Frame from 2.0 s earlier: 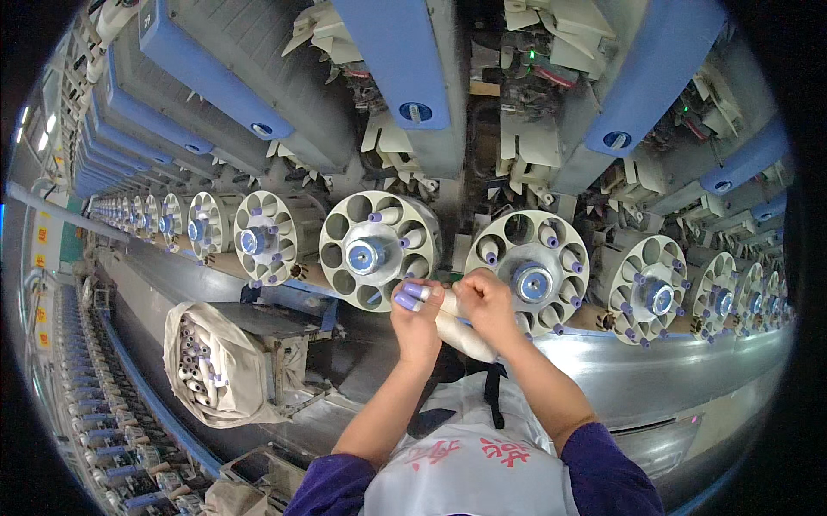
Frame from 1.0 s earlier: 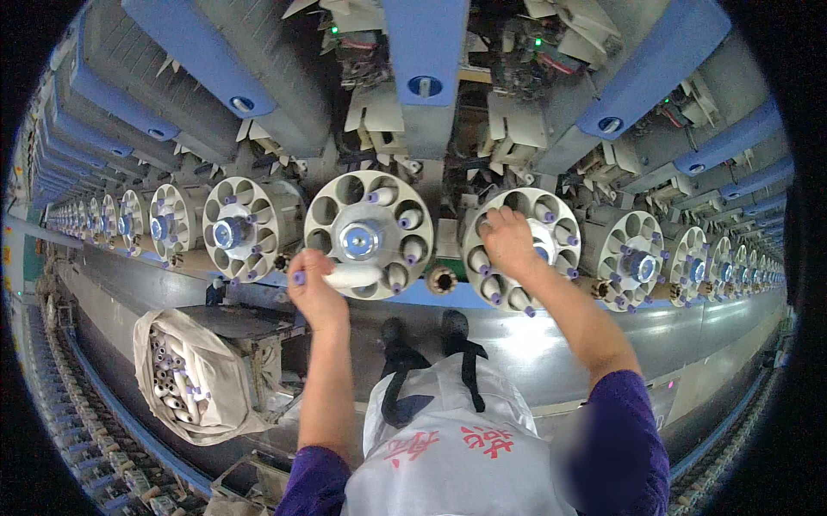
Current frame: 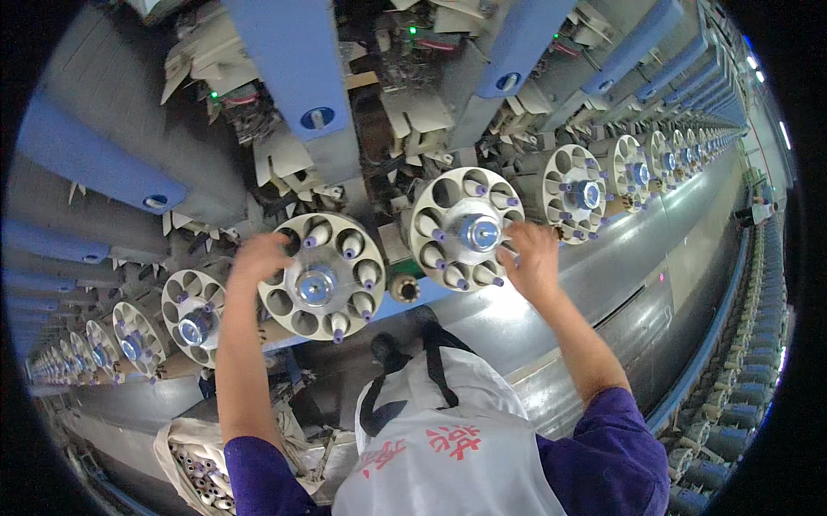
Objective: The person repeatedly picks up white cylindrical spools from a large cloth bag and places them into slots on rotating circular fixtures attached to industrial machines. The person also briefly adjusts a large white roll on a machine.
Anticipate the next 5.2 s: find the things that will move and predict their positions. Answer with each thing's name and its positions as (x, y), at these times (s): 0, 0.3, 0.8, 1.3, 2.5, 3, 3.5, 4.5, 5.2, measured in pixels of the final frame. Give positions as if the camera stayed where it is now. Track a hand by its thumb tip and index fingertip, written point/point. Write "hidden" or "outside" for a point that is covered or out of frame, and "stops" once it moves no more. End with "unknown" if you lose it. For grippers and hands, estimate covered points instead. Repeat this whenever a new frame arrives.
cloth bag of spools on cart: (213, 467) (213, 467) (213, 467) (213, 467) (213, 467) (213, 467) (213, 467) (190, 484) (190, 468)
white yarn spool with purple tip: (455, 276) (460, 278) (450, 268) (433, 277) (464, 281) hidden hidden hidden hidden
white yarn spool with purple tip: hidden hidden hidden hidden hidden hidden hidden (228, 452) (184, 446)
bunch of white yarn spools: hidden hidden hidden hidden hidden hidden hidden (231, 471) (234, 492)
left hand: (288, 263)/(284, 244) (409, 286)/(420, 256) (411, 255)/(412, 254) (411, 266)/(406, 270) (472, 291)/(454, 281) (487, 304)/(479, 285) (250, 439)/(248, 436) (221, 454)/(217, 455) (236, 490)/(230, 487)
right hand: (502, 254)/(510, 234) (460, 294)/(459, 282) (485, 289)/(493, 262) (466, 246)/(470, 256) (495, 261)/(493, 263) (504, 268)/(498, 277) (490, 201)/(488, 196) (244, 473)/(245, 465) (190, 467)/(189, 454)

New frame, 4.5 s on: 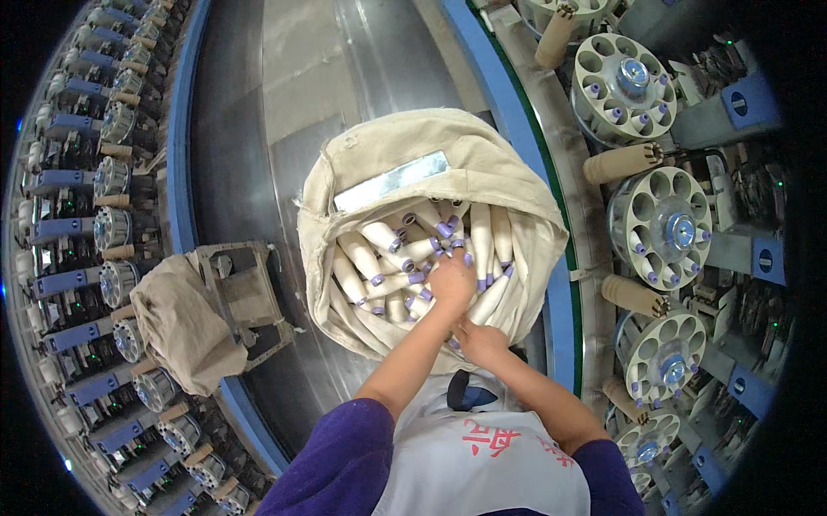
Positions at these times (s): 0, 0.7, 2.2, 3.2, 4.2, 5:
cloth bag of spools on cart: (430, 239) (417, 199) (424, 231) stops
white yarn spool with purple tip: (488, 301) (562, 308) hidden hidden hidden hidden
bunch of white yarn spools: (433, 277) (377, 263) (628, 456) (513, 387) (480, 413) (617, 482)
left hand: (470, 272)/(456, 251) (386, 271)/(380, 250) (620, 466)/(629, 458) (505, 375)/(510, 376) (470, 396)/(474, 387) (643, 467)/(645, 451)
right hand: (462, 332)/(464, 320) (562, 362)/(557, 326) (643, 454)/(638, 457) (586, 318)/(595, 315) (493, 382)/(492, 369) (641, 472)/(637, 459)

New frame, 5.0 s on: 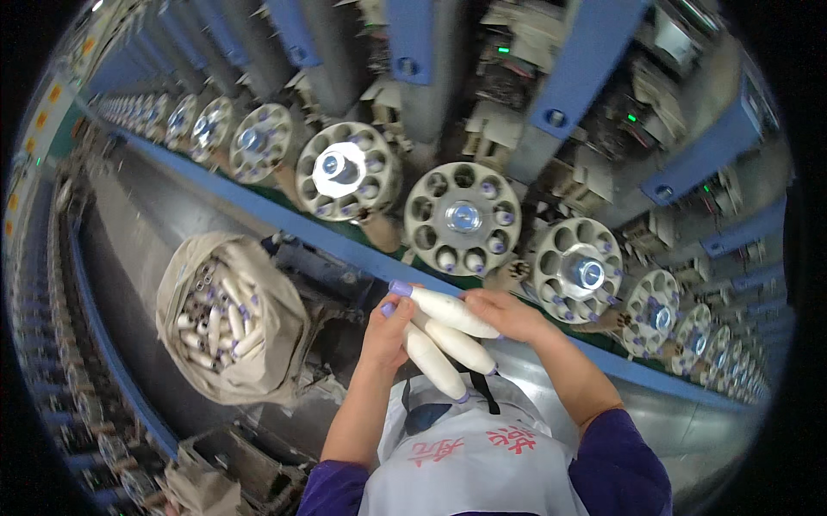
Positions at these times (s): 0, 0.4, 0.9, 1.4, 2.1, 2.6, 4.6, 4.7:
bunch of white yarn spools: (442, 335) (529, 326) (541, 295) (556, 261) (555, 263) (531, 241) hidden hidden
left hand: (412, 300)/(419, 288) (520, 279)/(516, 271) (538, 245)/(532, 243) (558, 228)/(556, 208) (546, 210)/(549, 212) (536, 195)/(532, 188) (254, 309)/(252, 310) (255, 309)/(252, 310)
right hand: (465, 303)/(460, 299) (560, 282)/(541, 306) (557, 262)/(560, 251) (613, 229)/(605, 232) (557, 235)/(555, 228) (543, 198)/(531, 196) (245, 286)/(245, 263) (239, 288)/(238, 261)

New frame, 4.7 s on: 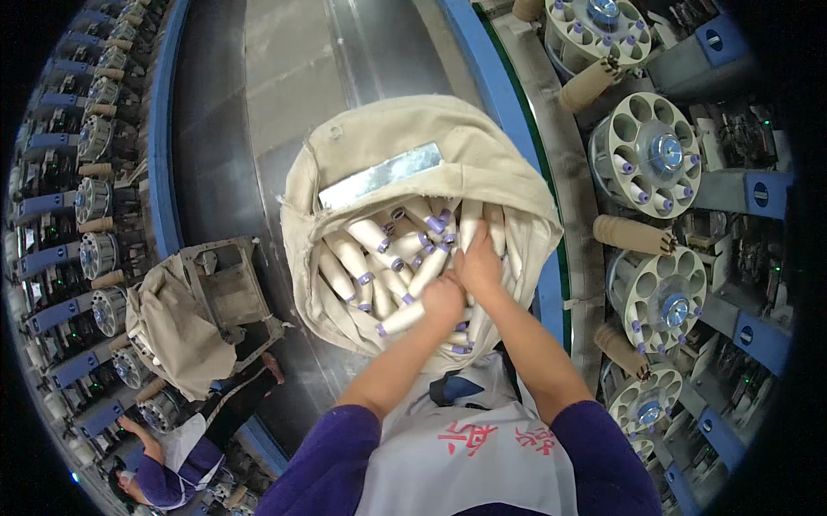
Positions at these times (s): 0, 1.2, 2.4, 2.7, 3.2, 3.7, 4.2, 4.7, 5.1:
white yarn spool with purple tip: (470, 228) (584, 430) hidden hidden hidden hidden hidden hidden hidden
bunch of white yarn spools: (411, 313) (482, 293) (666, 406) (665, 408) (645, 409) (636, 433) (633, 441) (625, 439) (628, 431)
left hand: (452, 289)/(445, 284) (478, 303)/(473, 276) (682, 398)/(686, 381) (681, 397)/(685, 382) (672, 386)/(668, 374) (641, 423)/(668, 401) (656, 418)/(656, 405) (658, 404)/(645, 402) (631, 440)/(639, 425)
right hand: (460, 256)/(485, 223) (618, 405)/(599, 402) (689, 379)/(683, 379) (691, 402)/(686, 398) (664, 390)/(660, 390) (665, 426)/(664, 427) (636, 444)/(645, 434) (643, 420)/(651, 419) (620, 433)/(622, 432)

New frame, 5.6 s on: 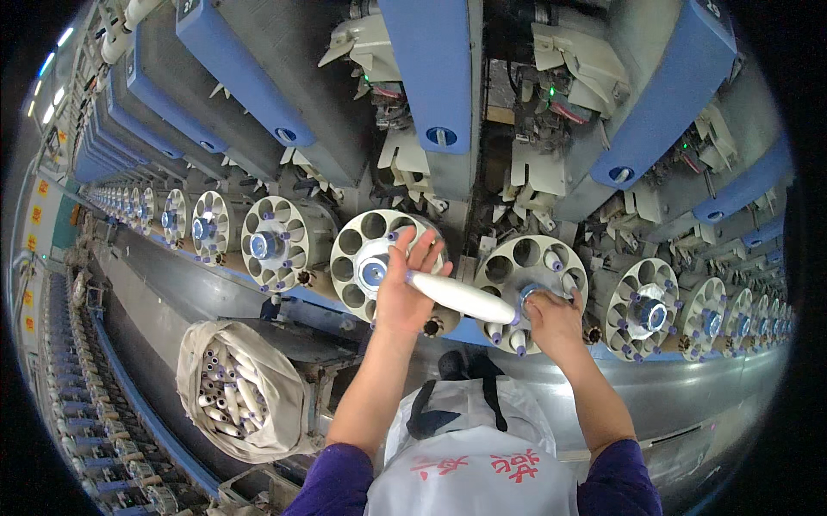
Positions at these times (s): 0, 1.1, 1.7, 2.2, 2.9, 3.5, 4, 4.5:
bunch of white yarn spools: (463, 298) (464, 267) (468, 263) hidden hidden hidden hidden hidden
white yarn spool with purple tip: hidden hidden hidden hidden hidden (210, 354) (245, 408) (256, 374)
bunch of white yarn spools: hidden hidden hidden hidden hidden hidden (216, 394) (228, 407)
left hand: (384, 249)/(412, 231) (408, 240)/(425, 243) (417, 234)/(433, 239) (506, 246)/(511, 254) (241, 411)/(243, 409) (215, 418)/(210, 416) (212, 390)/(212, 398) (235, 394)/(231, 389)
right hand: (525, 318)/(532, 303) (490, 260)/(487, 256) (480, 272)/(484, 249) (543, 267)/(524, 258) (345, 358)/(353, 360) (206, 337)/(210, 336) (239, 409)/(247, 417) (249, 371)/(258, 376)

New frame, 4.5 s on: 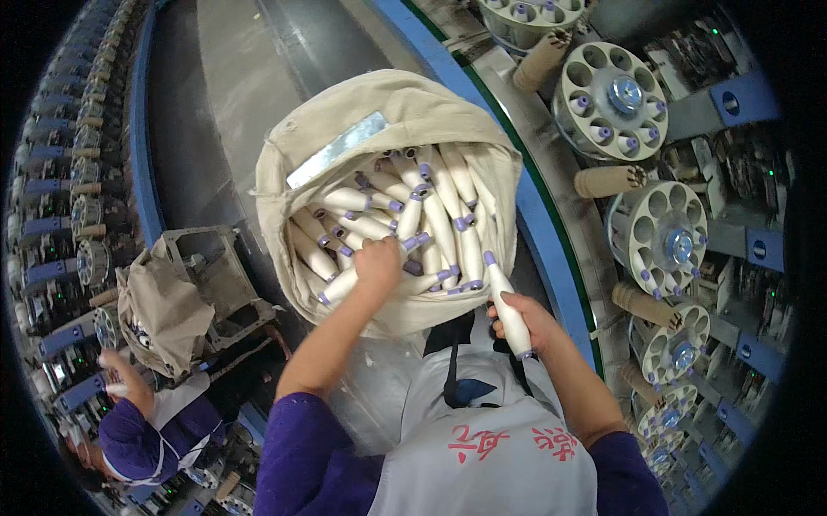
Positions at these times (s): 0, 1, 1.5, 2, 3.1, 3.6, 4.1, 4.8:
white yarn spool with purple tip: (508, 307) (660, 366) hidden hidden hidden hidden hidden hidden
bunch of white yarn spools: (362, 271) (643, 384) (698, 372) (697, 360) (684, 360) (681, 370) (676, 368) hidden
left hand: (398, 268)/(385, 247) (647, 377)/(653, 360) (709, 370)/(711, 341) (717, 338)/(715, 317) (706, 323)/(702, 311) (701, 331)/(696, 330) (688, 352)/(694, 329) (417, 243)/(402, 239)
right hand: (505, 297)/(495, 300) (638, 384)/(663, 367) (706, 339)/(700, 337) (723, 343)/(714, 343) (710, 365)/(706, 371) (698, 348)/(694, 338) (691, 364)/(689, 367) (591, 301)/(588, 292)

